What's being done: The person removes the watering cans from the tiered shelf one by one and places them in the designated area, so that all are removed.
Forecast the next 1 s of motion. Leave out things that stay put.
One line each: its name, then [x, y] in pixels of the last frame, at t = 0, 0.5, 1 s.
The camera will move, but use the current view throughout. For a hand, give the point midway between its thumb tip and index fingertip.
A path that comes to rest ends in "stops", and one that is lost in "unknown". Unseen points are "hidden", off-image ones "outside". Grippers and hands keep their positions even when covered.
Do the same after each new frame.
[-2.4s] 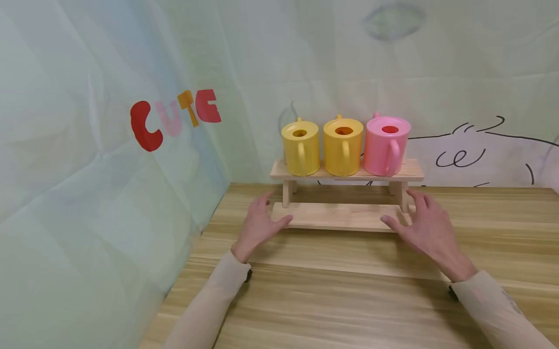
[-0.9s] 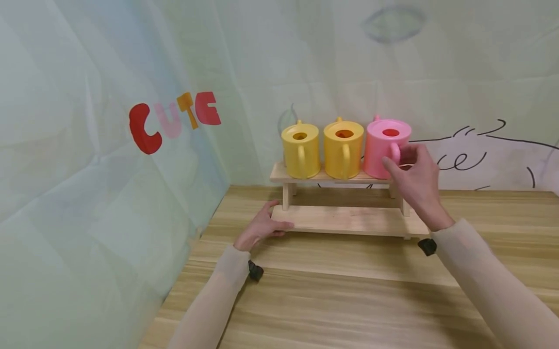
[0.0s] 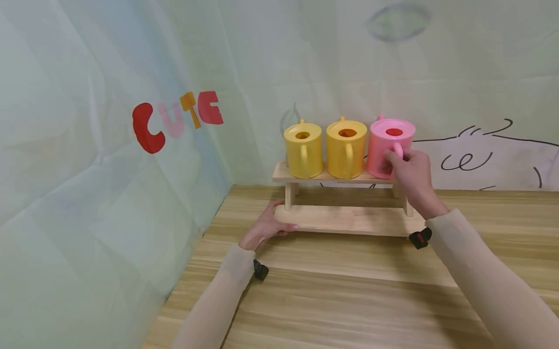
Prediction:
right hand: [372, 151] [373, 153] [385, 159]

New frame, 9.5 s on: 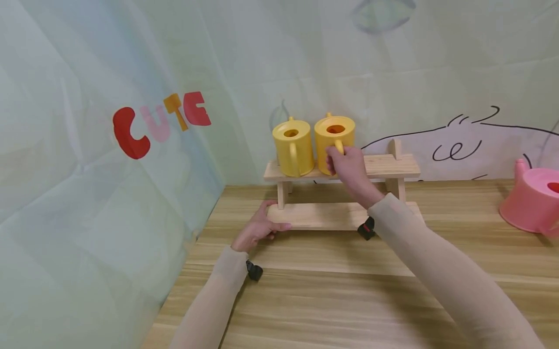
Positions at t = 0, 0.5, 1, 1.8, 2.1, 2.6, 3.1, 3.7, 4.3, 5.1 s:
golden yellow watering can: [335, 144] [335, 145] [342, 144] [401, 146] [429, 147] [473, 155] [480, 172] [487, 191] [490, 194] [491, 197]
right hand: [316, 155] [326, 156] [337, 158] [396, 161] [422, 164] [461, 169] unknown

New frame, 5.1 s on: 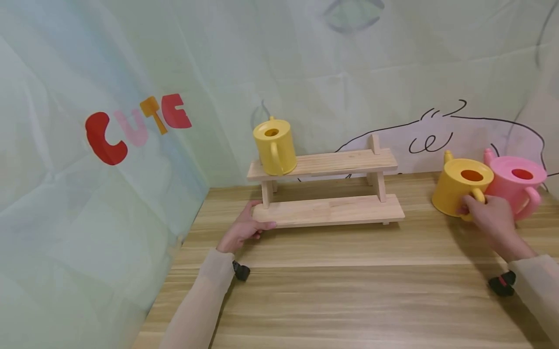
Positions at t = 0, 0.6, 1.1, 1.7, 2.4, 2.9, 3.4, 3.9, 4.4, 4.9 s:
right hand: [451, 201] [467, 194] [441, 174] [348, 163] [277, 158] [261, 160] [256, 160] [254, 159] [264, 158] [274, 158]

